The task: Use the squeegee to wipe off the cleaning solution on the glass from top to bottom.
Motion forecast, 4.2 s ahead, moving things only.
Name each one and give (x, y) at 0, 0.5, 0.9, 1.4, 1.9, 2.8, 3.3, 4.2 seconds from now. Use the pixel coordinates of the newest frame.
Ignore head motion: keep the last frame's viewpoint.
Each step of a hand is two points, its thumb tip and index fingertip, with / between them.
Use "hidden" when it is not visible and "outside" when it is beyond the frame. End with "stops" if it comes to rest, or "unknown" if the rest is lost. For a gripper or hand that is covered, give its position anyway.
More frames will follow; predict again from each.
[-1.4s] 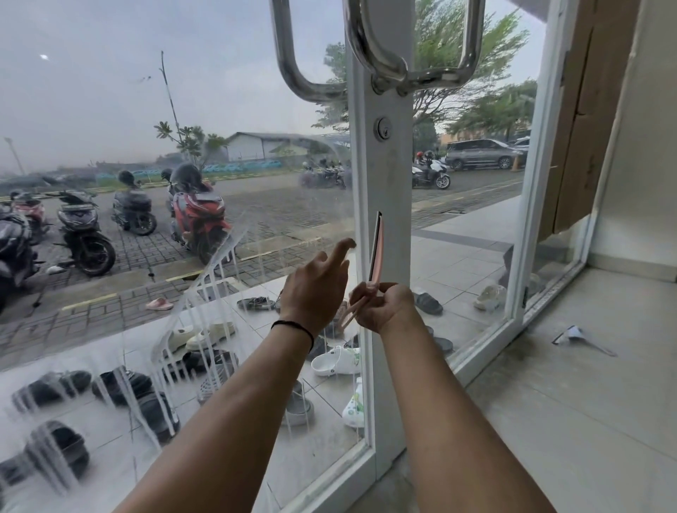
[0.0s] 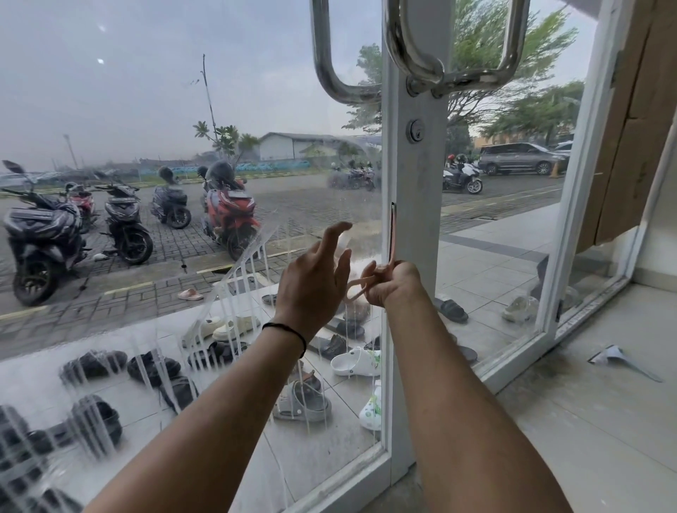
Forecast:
orange squeegee: (391, 262) (390, 248) (366, 236) (300, 243) (273, 317) (298, 320) (284, 328) (149, 390)
small clear spray bottle: (340, 252) (319, 240) (284, 234) (237, 252) (218, 301) (213, 349) (187, 378) outside
left hand: (347, 252)/(344, 224) (328, 241)/(324, 213) (293, 236)/(287, 208) (244, 253)/(239, 226) (230, 302)/(223, 273) (223, 345)/(219, 322) (202, 373)/(200, 353) outside
right hand: (389, 262)/(375, 265) (378, 252)/(371, 257) (361, 234)/(352, 255) (302, 245)/(283, 274) (263, 306)/(252, 336) (303, 315)/(284, 336) (287, 321)/(266, 347) (153, 386)/(120, 426)

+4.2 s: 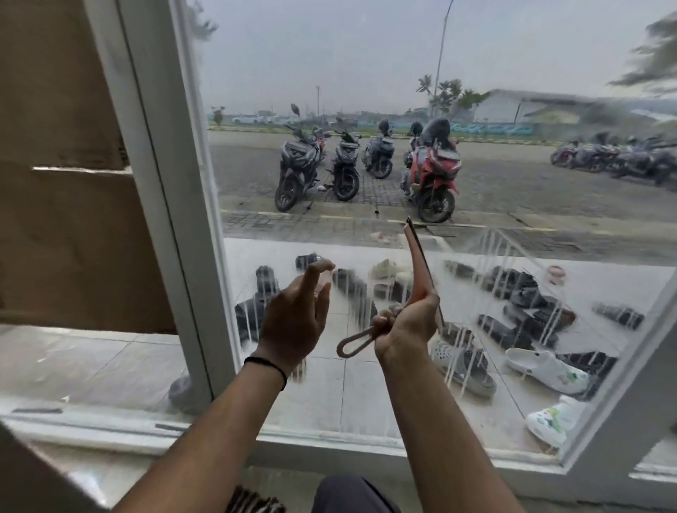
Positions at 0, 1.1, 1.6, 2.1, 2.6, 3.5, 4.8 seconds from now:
orange squeegee: (422, 288) (316, 276) (232, 277) (239, 270) (344, 263) (503, 278) (656, 345)
small clear spray bottle: (319, 283) (205, 296) (174, 301) (201, 304) (302, 281) (452, 280) hidden
left hand: (323, 283)/(324, 268) (218, 289)/(209, 272) (182, 293)/(181, 283) (209, 296)/(205, 290) (314, 276)/(306, 268) (463, 276)/(452, 261) (591, 325)/(603, 293)
right hand: (423, 286)/(400, 302) (314, 281)/(314, 289) (231, 282)/(246, 283) (231, 275)/(256, 278) (338, 270)/(358, 272) (496, 279)/(511, 294) (641, 350)/(646, 364)

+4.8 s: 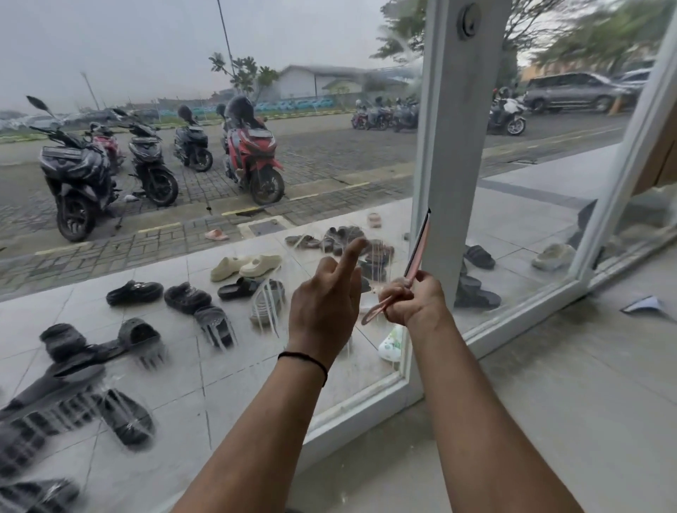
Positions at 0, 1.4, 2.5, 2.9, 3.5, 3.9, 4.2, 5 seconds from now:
orange squeegee: (414, 267) (413, 250) (418, 237) (416, 231) (421, 228) (404, 230) (367, 232) (287, 315)
small clear spray bottle: hidden hidden hidden hidden (314, 255) (308, 260) (280, 258) (243, 311)
left hand: (357, 273)/(358, 240) (372, 271)/(377, 251) (298, 297)/(298, 272) (306, 296)/(300, 269) (320, 261)/(315, 236) (314, 265)/(309, 240) (290, 259)/(282, 234) (252, 309)/(245, 294)
right hand: (408, 274)/(411, 285) (411, 255)/(410, 265) (413, 239)/(414, 250) (403, 238)/(407, 247) (416, 229)/(416, 243) (397, 230)/(394, 247) (365, 230)/(349, 253) (278, 311)/(273, 326)

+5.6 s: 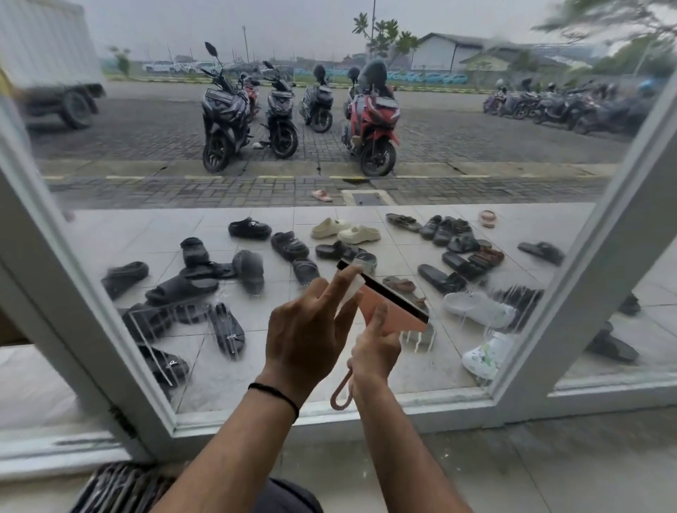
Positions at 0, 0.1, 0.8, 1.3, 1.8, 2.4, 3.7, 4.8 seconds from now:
orange squeegee: (381, 307) (379, 303) (385, 313) (400, 315) (527, 311) (571, 316) (560, 318) (480, 297)
small clear spray bottle: (350, 291) (339, 296) (350, 292) hidden hidden hidden (495, 316) (422, 295)
left hand: (354, 294)/(353, 266) (344, 299)/(343, 271) (349, 302)/(360, 258) (380, 328)/(392, 291) (459, 317)/(477, 289) (521, 313)/(545, 292) (499, 325)/(511, 297) (429, 299)/(429, 285)
right hand: (384, 300)/(365, 321) (383, 300)/(364, 322) (386, 297)/(364, 330) (398, 304)/(383, 315) (523, 328)/(520, 320) (563, 331)/(544, 324) (556, 316)/(554, 331) (481, 298)/(445, 313)

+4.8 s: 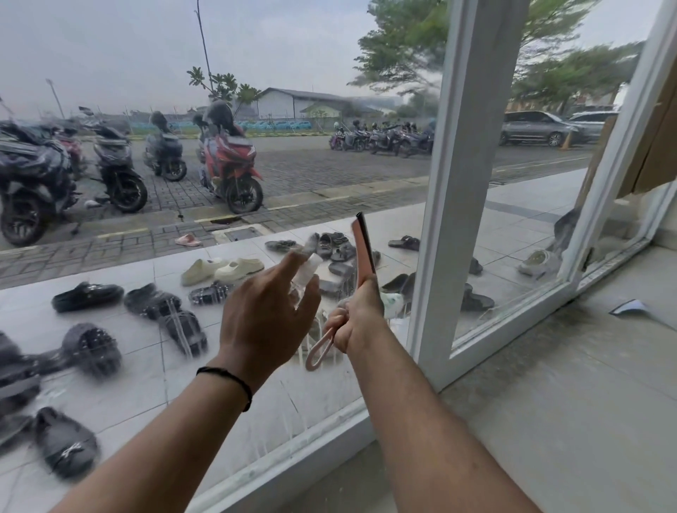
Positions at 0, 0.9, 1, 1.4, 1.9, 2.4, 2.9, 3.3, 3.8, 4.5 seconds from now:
orange squeegee: (365, 270) (349, 296) (369, 290) (431, 263) (421, 247) (327, 262) (273, 326) (276, 352) (251, 364) (104, 425)
small clear spray bottle: (303, 276) (274, 288) (294, 282) (376, 267) (354, 263) (262, 300) (198, 341) (174, 340) (112, 433) outside
left hand: (312, 278)/(307, 261) (283, 286)/(278, 275) (313, 284)/(305, 269) (390, 268)/(381, 253) (366, 261)/(357, 255) (265, 301)/(266, 294) (204, 347)/(203, 320) (165, 362)/(159, 320) (122, 408)/(114, 381) outside
right hand: (366, 271)/(336, 299) (356, 303)/(317, 320) (376, 298)/(343, 311) (426, 273)/(421, 279) (417, 251)/(402, 265) (334, 266)/(301, 301) (275, 328)/(252, 364) (297, 352)/(268, 382) (256, 374)/(270, 375) (104, 444)/(139, 433)

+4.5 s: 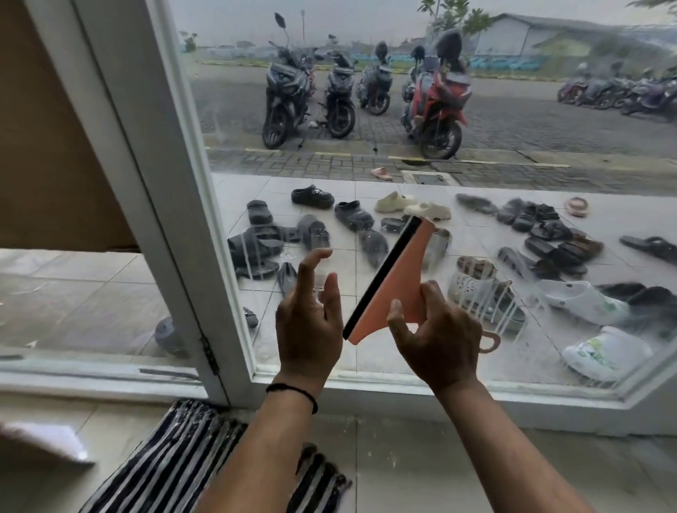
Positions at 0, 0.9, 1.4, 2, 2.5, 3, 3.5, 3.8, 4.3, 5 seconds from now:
orange squeegee: (399, 288) (299, 279) (230, 255) (300, 237) (448, 240) (490, 289) (529, 280) (509, 286) (488, 321) (364, 346)
small clear spray bottle: (319, 288) (217, 291) (176, 285) (264, 271) (362, 274) (418, 302) (472, 294) (461, 298) (396, 328) (272, 349)
left hand: (328, 274)/(324, 252) (224, 276)/(216, 261) (185, 274)/(178, 271) (271, 262)/(264, 254) (374, 266)/(363, 258) (433, 300)/(421, 285) (485, 294)/(473, 273) (459, 306)/(462, 266) (396, 318)/(386, 281) (274, 339)/(267, 323)
right hand: (399, 301)/(417, 305) (300, 296)/(317, 290) (224, 256)/(249, 265) (286, 247)/(314, 250) (444, 241)/(467, 264) (490, 284)/(494, 303) (525, 280)/(520, 296) (516, 285)/(508, 301) (481, 319)/(486, 333) (358, 355)/(376, 366)

